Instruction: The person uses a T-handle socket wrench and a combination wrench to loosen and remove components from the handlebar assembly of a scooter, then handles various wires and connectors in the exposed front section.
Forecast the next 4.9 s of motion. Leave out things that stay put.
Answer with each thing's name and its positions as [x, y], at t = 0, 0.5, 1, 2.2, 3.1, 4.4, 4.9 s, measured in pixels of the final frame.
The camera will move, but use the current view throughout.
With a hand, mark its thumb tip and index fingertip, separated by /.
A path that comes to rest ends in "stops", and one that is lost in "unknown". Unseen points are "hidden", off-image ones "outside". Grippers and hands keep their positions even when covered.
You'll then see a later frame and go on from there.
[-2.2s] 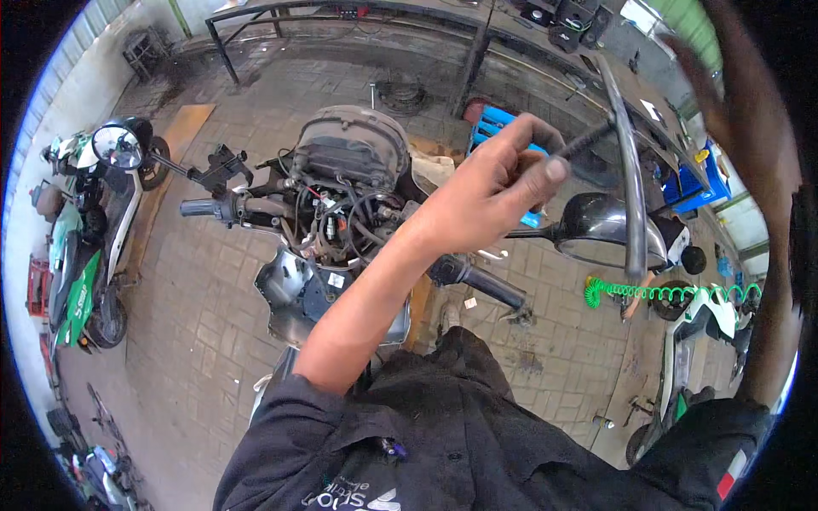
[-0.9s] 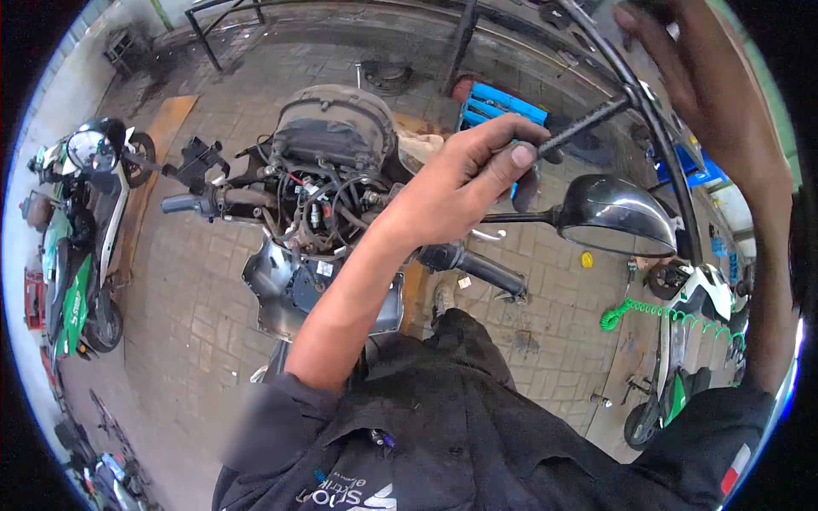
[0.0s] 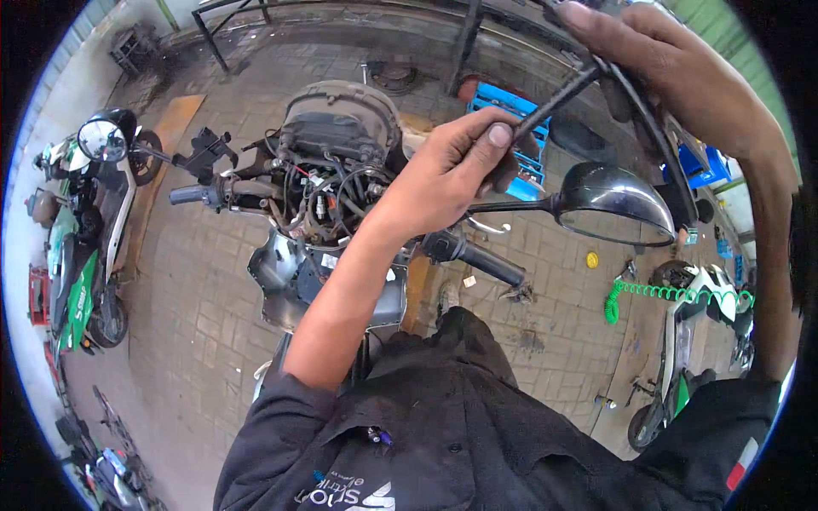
T-handle socket wrench: [537, 116] [512, 108] [481, 150] [485, 110] [519, 178] [492, 103] [781, 250]
left hand: [507, 128]/[524, 141] [497, 121]/[501, 116] unknown
right hand: [552, 18]/[639, 102] [571, 78]/[593, 42] [533, 58]/[545, 56] [533, 35]/[554, 34] [618, 102]/[577, 58] [611, 102]/[503, 35] [485, 201]/[402, 37]

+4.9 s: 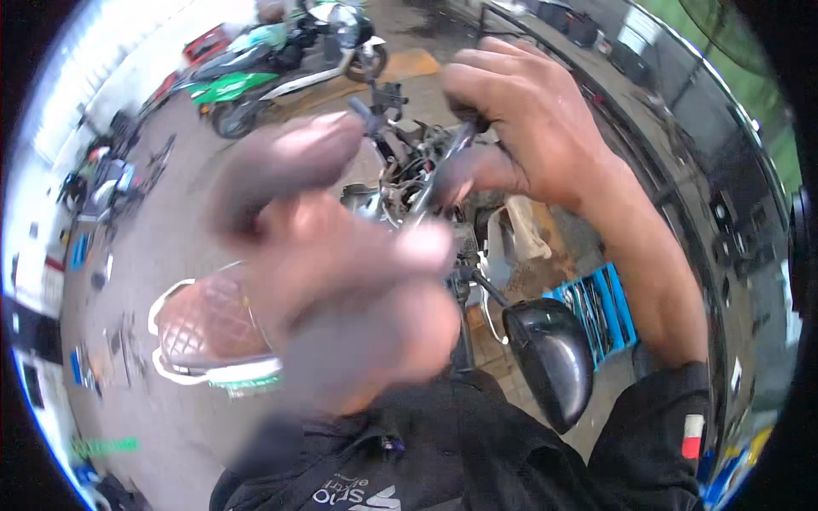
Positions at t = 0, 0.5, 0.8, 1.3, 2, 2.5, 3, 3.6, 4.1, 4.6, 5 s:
T-handle socket wrench: [441, 179] [573, 209] [465, 196] [339, 78] [224, 350] [223, 343] [197, 305] stops
black cable with white connector: hidden hidden hidden hidden hidden [470, 49] [409, 112] [408, 142] [427, 177] [425, 175] [417, 179]
left hand: [401, 321]/[317, 173] outside/[383, 6] outside/[417, 6] [328, 210]/[340, 193] [223, 340]/[219, 352] [229, 328]/[210, 352] [389, 182]/[390, 172] [425, 202]/[429, 183] [421, 184]/[428, 178] [418, 198]/[425, 173] [412, 191]/[423, 177]
right hand: [434, 203]/[468, 97] [521, 230]/[541, 178] [509, 237]/[542, 172] [489, 74]/[490, 3] [437, 225]/[427, 208] [491, 73]/[495, 101] [417, 121]/[437, 126] [420, 147]/[432, 151] [432, 187]/[441, 184] [433, 188]/[438, 173] [431, 186]/[433, 171]

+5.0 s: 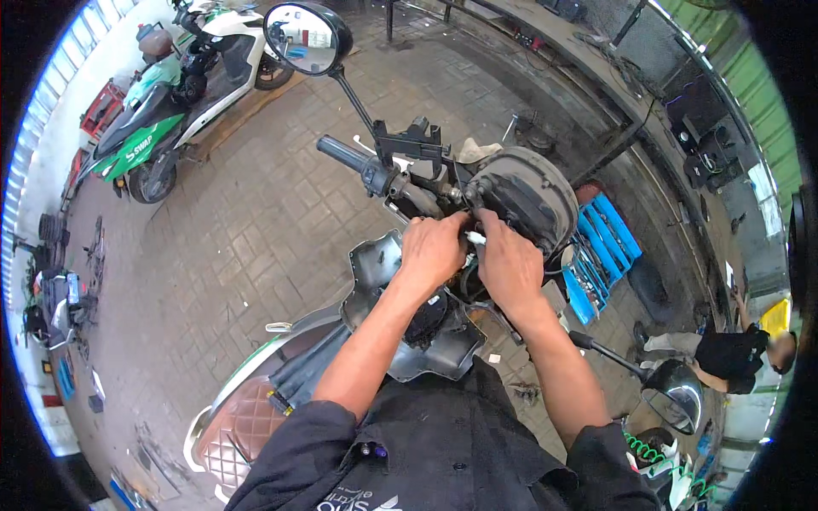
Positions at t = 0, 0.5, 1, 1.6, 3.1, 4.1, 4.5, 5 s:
black cable with white connector: [476, 238] [487, 227] [495, 277] [500, 298] [487, 240] [481, 227] [485, 236] [482, 237]
left hand: [458, 243]/[463, 220] [455, 238]/[457, 235] [450, 238]/[448, 233] [454, 242]/[440, 233] [474, 251]/[465, 231] [482, 247]/[469, 227] [479, 234]/[466, 229] [468, 246]/[464, 229]
right hand: [491, 240]/[488, 221] [482, 238]/[495, 222] [486, 293]/[493, 272] [484, 311]/[489, 287] [492, 251]/[497, 239] [494, 231]/[496, 222] [499, 242]/[504, 235] [492, 245]/[494, 236]

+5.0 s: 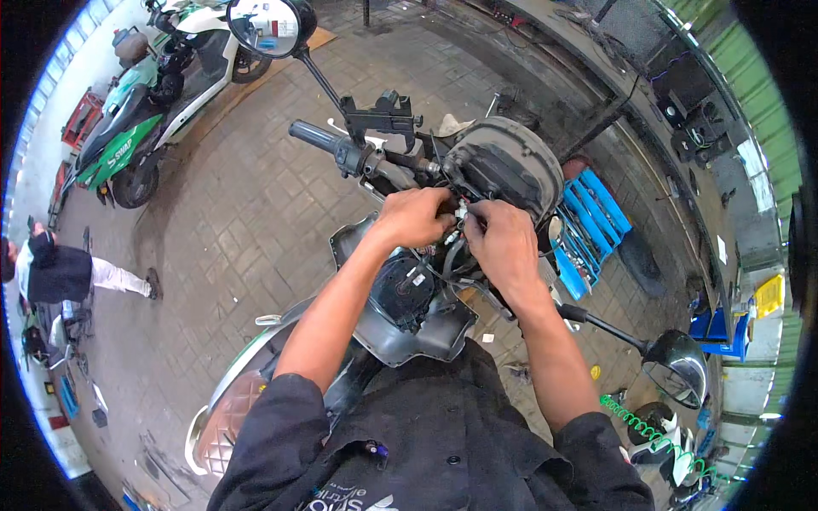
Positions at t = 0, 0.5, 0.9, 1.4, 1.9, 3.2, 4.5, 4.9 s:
black cable with white connector: [461, 211] [463, 212] [462, 209] [462, 213] [443, 202] stops
thin black wire with red tip: hidden hidden hidden hidden hidden hidden [419, 178] [387, 201]
left hand: [449, 223]/[444, 205] [452, 223]/[446, 206] [452, 220]/[446, 207] [452, 220]/[446, 207] [452, 243]/[447, 229] [428, 225]/[443, 193] [425, 204]/[425, 189] [401, 181]/[399, 175]
right hand: [473, 219]/[476, 210] [474, 207]/[480, 207] [467, 213]/[473, 212] [466, 220]/[472, 211] [516, 281]/[550, 231] [488, 288]/[503, 237] [474, 273]/[482, 240] [466, 279]/[474, 261]

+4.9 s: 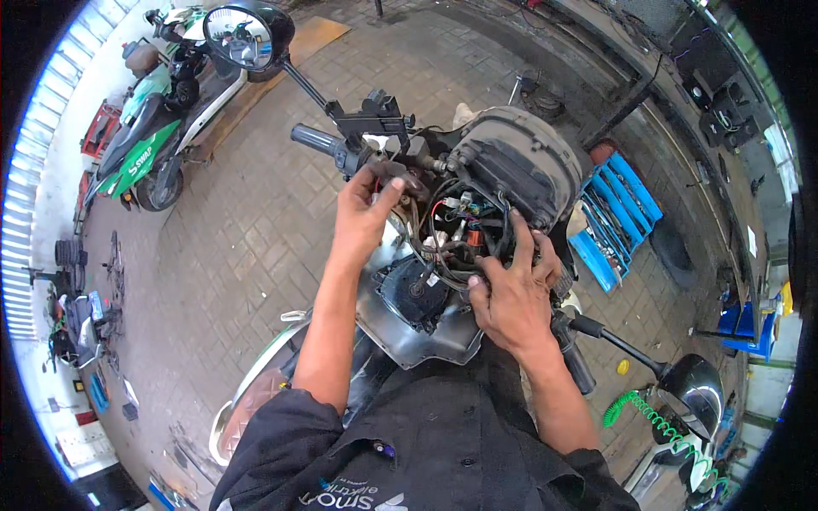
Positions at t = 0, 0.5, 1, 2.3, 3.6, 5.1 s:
thin black wire with red tip: [394, 204] [397, 214] [420, 172] [407, 178] [408, 194] [441, 169]
left hand: [407, 182]/[406, 176] [388, 210]/[384, 194] [431, 256]/[431, 226] [428, 254]/[419, 227] [479, 333]/[482, 287] [311, 150]/[303, 146]
right hand: [479, 284]/[488, 265] [475, 277]/[488, 257] [478, 276]/[490, 234] [478, 274]/[483, 247] [467, 282]/[474, 256] [461, 305]/[470, 263]

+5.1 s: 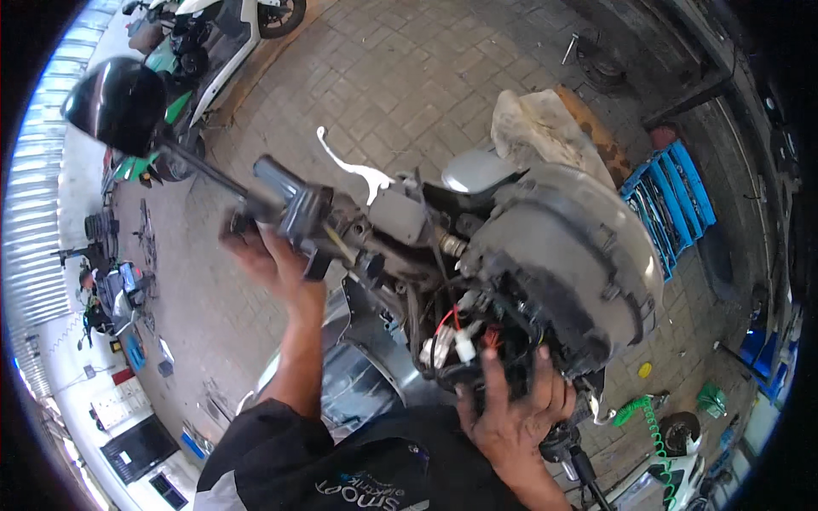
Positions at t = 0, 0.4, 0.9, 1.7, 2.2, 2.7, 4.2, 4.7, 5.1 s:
thin black wire with red tip: [438, 255] [438, 255] [438, 255] [438, 255] [452, 268] [427, 305] [432, 300] [454, 330] [460, 335]
left hand: [271, 212]/[263, 200] [421, 298]/[421, 280] [452, 280]/[424, 250] [462, 366]/[429, 322] [431, 351]/[405, 323] [445, 309]/[426, 282] [472, 300]/[435, 251] [474, 336]/[478, 317] [455, 329]/[451, 308]
right hand: [465, 390]/[482, 356] [484, 378]/[503, 339] [490, 364]/[512, 329] [527, 276]/[572, 185] [471, 197]/[488, 154] [440, 234]/[465, 210] [428, 269]/[479, 212] [447, 271]/[461, 223] [487, 278]/[493, 230]

